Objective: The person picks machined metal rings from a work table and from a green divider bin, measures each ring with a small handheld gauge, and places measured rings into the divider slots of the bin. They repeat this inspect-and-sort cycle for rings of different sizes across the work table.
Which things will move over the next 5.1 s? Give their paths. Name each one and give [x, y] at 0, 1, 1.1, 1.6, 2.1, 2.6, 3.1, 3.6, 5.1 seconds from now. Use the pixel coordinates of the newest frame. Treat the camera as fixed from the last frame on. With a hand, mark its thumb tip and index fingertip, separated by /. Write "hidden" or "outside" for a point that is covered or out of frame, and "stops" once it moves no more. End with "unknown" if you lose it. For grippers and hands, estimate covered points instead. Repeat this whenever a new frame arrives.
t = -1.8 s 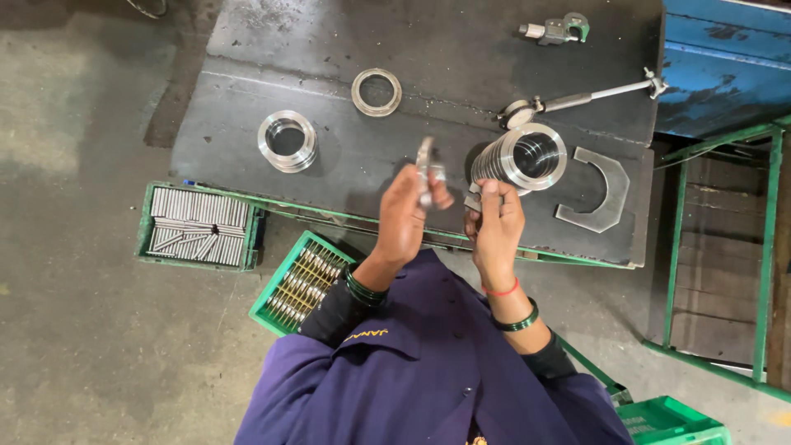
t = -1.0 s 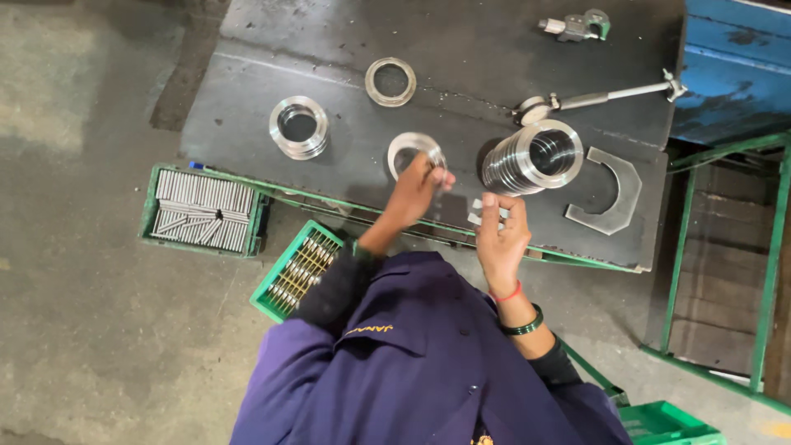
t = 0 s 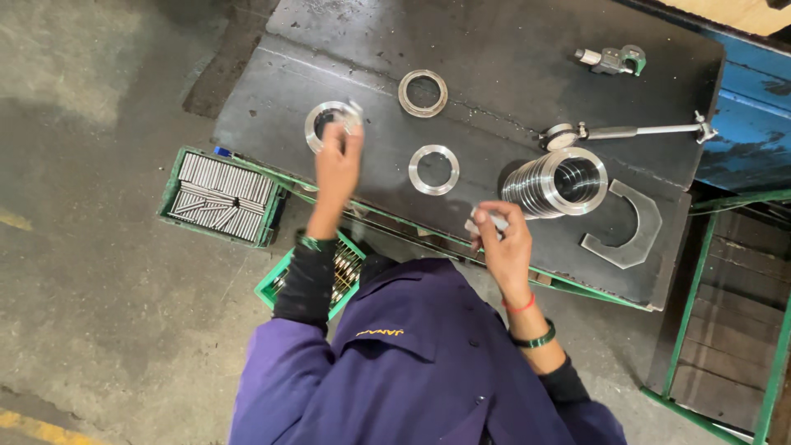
small H-shaped metal gauge: [484, 224] [509, 225] [496, 228] [496, 225] [491, 229] [477, 248] [473, 237] [471, 241] [491, 249]
machined steel ring: [347, 121] [468, 217] [461, 210] [468, 199] [443, 212] [426, 166] [430, 169] [431, 161] [434, 168]
machined steel ring: [329, 129] [329, 129] [329, 129] [329, 129] [329, 129] [329, 129] [329, 129] [329, 129] [467, 242]
left hand: [358, 127]/[352, 129] [438, 196]/[433, 222] [426, 191]/[421, 218] [440, 189]/[453, 206] [470, 225]/[475, 214] [443, 187]/[439, 175] [440, 198]/[443, 175] [439, 188]/[444, 163] [471, 224]/[459, 239]
right hand: [478, 212]/[484, 203] [526, 201]/[511, 214] [515, 207]/[500, 217] [515, 213]/[499, 220] [505, 209]/[499, 219] [481, 229]/[478, 240] [476, 218]/[474, 230] [475, 224]/[473, 233] [507, 229]/[508, 239]

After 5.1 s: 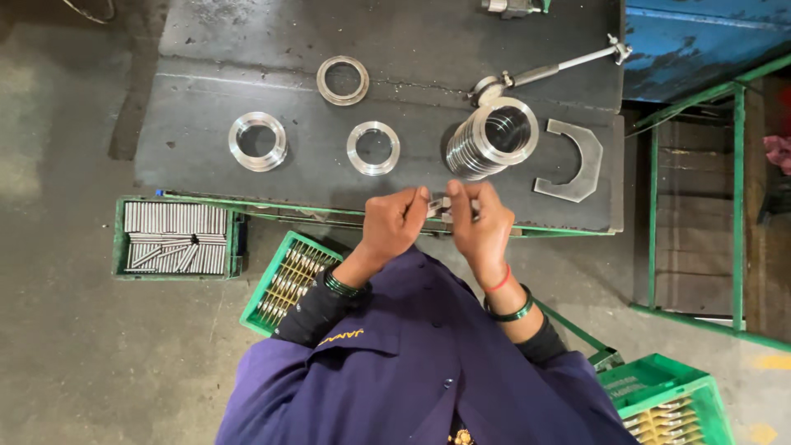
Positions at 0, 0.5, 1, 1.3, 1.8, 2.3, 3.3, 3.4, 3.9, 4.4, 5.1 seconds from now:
small H-shaped metal gauge: [450, 209] [476, 194] [462, 211] [471, 214] [468, 227] [466, 222] [460, 231] [472, 226] [475, 217] [468, 221] [458, 227]
machined steel ring: [424, 208] [437, 196] [413, 187] [430, 204] [372, 140] stops
machined steel ring: [257, 140] [257, 140] [257, 140] [257, 140] [257, 140] [257, 140] [439, 224] [441, 222] [438, 215] stops
left hand: [424, 190]/[418, 207] [403, 177]/[405, 207] [397, 185]/[431, 191] [421, 205]/[448, 213] [387, 156]/[387, 143] [332, 137]/[308, 111] [440, 219]/[424, 233] [440, 212]/[421, 230] [408, 203]/[407, 226] [425, 197]/[426, 211] [410, 201]/[409, 228]
right hand: [459, 185]/[463, 195] [493, 172]/[479, 185] [474, 198]/[471, 201] [456, 198]/[460, 197] [473, 210]/[469, 220] [471, 205]/[468, 213] [465, 209]/[468, 217] [473, 205]/[473, 215] [479, 199]/[469, 202] [460, 220]/[460, 207] [472, 197]/[461, 214]

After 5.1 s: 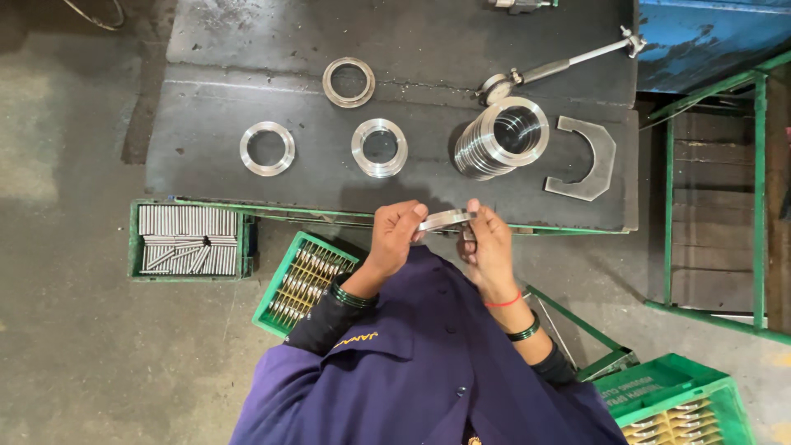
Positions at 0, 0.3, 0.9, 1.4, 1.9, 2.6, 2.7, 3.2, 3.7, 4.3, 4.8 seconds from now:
small H-shaped metal gauge: [468, 231] [468, 228] [479, 226] [470, 231] [464, 226] [488, 214] [492, 216] [477, 233] [480, 228] [485, 222] [474, 220]
machined steel ring: [444, 221] [443, 222] [375, 139] [379, 146] stops
machined steel ring: [267, 148] [267, 148] [267, 148] [267, 148] [287, 154] [447, 218] [451, 221] [445, 228] [432, 231] [446, 225] [404, 188]
left hand: [419, 206]/[418, 234] [417, 211]/[415, 238] [402, 161]/[390, 156] [365, 156]/[348, 124] [291, 137]/[297, 143] [442, 200]/[433, 226] [444, 205]/[429, 231] [418, 209]/[412, 236] [422, 213]/[427, 226] [430, 213]/[429, 233] [373, 167]/[386, 194]
right hand: [482, 201]/[471, 217] [480, 199]/[468, 219] [491, 206]/[477, 219] [479, 210]/[468, 219] [455, 216]/[459, 214] [477, 190]/[478, 197] [489, 189]/[490, 202] [484, 210]/[468, 199] [454, 231]/[452, 214] [496, 198]/[487, 209] [486, 198]/[473, 212]

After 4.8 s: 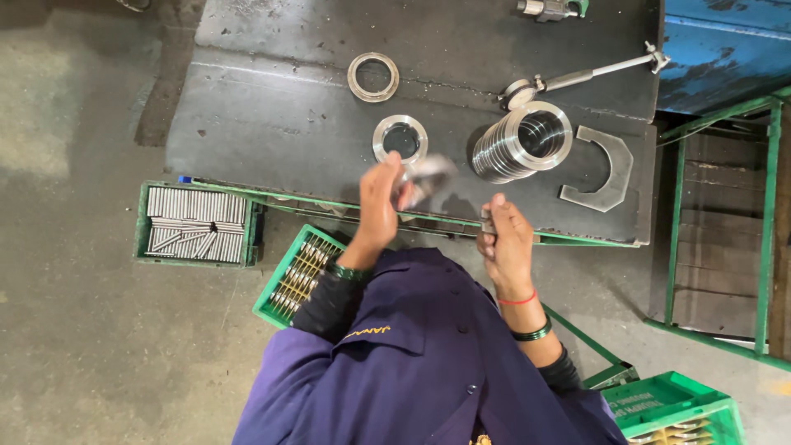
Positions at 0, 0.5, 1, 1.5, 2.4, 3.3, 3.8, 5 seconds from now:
small H-shaped metal gauge: [488, 221] [485, 235] [499, 261] [533, 260] [530, 242] [514, 250] [511, 245] [480, 217]
machined steel ring: [424, 183] [401, 140] [409, 137] [409, 137] [409, 137] [409, 137] [409, 137] hidden
machined steel ring: [539, 135] [539, 135] [539, 135] [485, 157] [496, 238] [490, 243] [490, 243] [400, 136]
left hand: [392, 160]/[402, 189] [421, 166]/[410, 162] [511, 173]/[522, 148] [469, 153]/[456, 176] [472, 224]/[450, 248] [488, 232]/[461, 251] [469, 226]/[446, 251] [415, 184]/[410, 155]
right hand: [502, 200]/[487, 214] [500, 214]/[487, 223] [513, 245]/[500, 253] [541, 242]/[543, 245] [540, 218]/[527, 230] [517, 234]/[517, 242] [533, 224]/[514, 236] [478, 207]/[477, 205]

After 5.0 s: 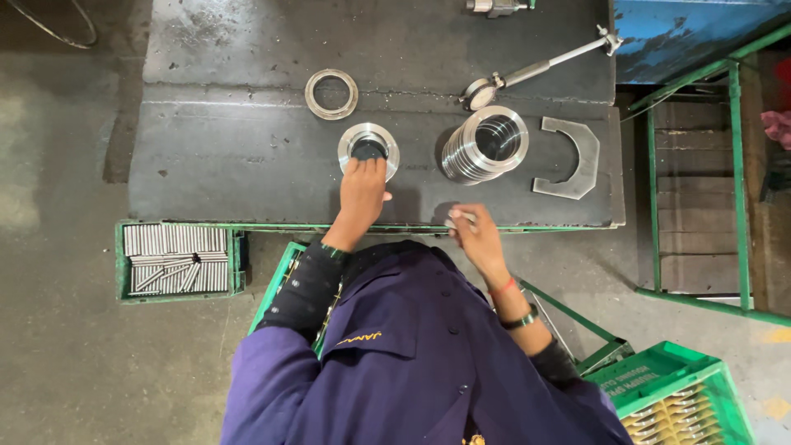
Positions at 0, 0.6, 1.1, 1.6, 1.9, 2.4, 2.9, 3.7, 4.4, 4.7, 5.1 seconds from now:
small H-shaped metal gauge: [459, 220] [410, 181] stops
bunch of four steel rings: hidden [366, 150] [298, 197] [337, 258] [387, 261] [472, 314] [435, 331] [458, 341] [470, 346] [481, 351] [482, 341]
pair of steel rings: hidden hidden [367, 158] [404, 196] [544, 318] outside outside outside outside stops
left hand: [390, 196]/[381, 168] [388, 171]/[382, 159] [317, 204]/[313, 196] [354, 266]/[350, 262] [395, 263]/[395, 266] [476, 296]/[476, 307] [437, 311]/[438, 312] [463, 322]/[462, 326] [473, 333]/[475, 339] [483, 340]/[487, 347] [490, 332]/[489, 339]
right hand: [455, 210]/[454, 209] [419, 209]/[416, 196] [372, 193]/[366, 168] [405, 218]/[408, 205] [516, 327]/[522, 324] outside [606, 443]/[598, 436] outside/[601, 444] unknown

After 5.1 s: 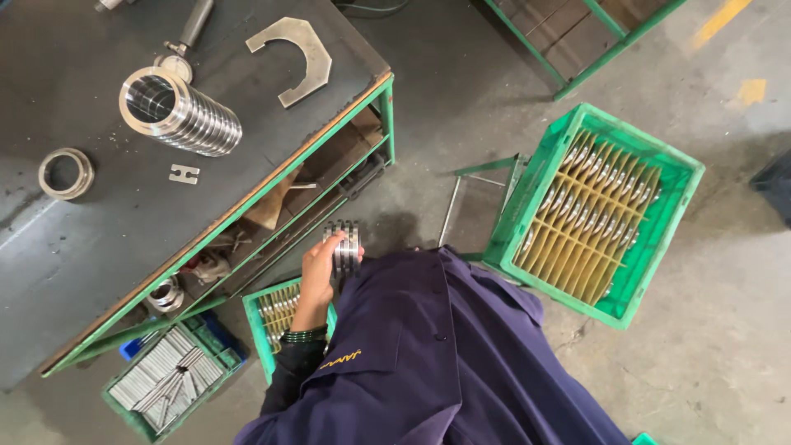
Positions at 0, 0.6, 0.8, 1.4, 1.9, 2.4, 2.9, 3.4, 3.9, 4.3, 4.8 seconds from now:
bunch of four steel rings: [342, 247] [352, 248] [356, 246] [366, 240] [364, 242] [380, 234] [487, 233] [514, 232] [527, 218] [470, 238] [471, 260]
left hand: [339, 235]/[350, 241] [350, 234]/[360, 238] [354, 234]/[363, 238] [366, 225]/[373, 231] [362, 226]/[370, 231] [380, 221]/[388, 227] [489, 211]/[496, 232] [517, 210]/[523, 238] [524, 238]/[530, 222] [470, 262]/[470, 245] [459, 289]/[466, 266]
right hand: [537, 207]/[532, 189] [561, 209]/[555, 190] [582, 217]/[574, 196] [673, 243]/[663, 218] outside unknown

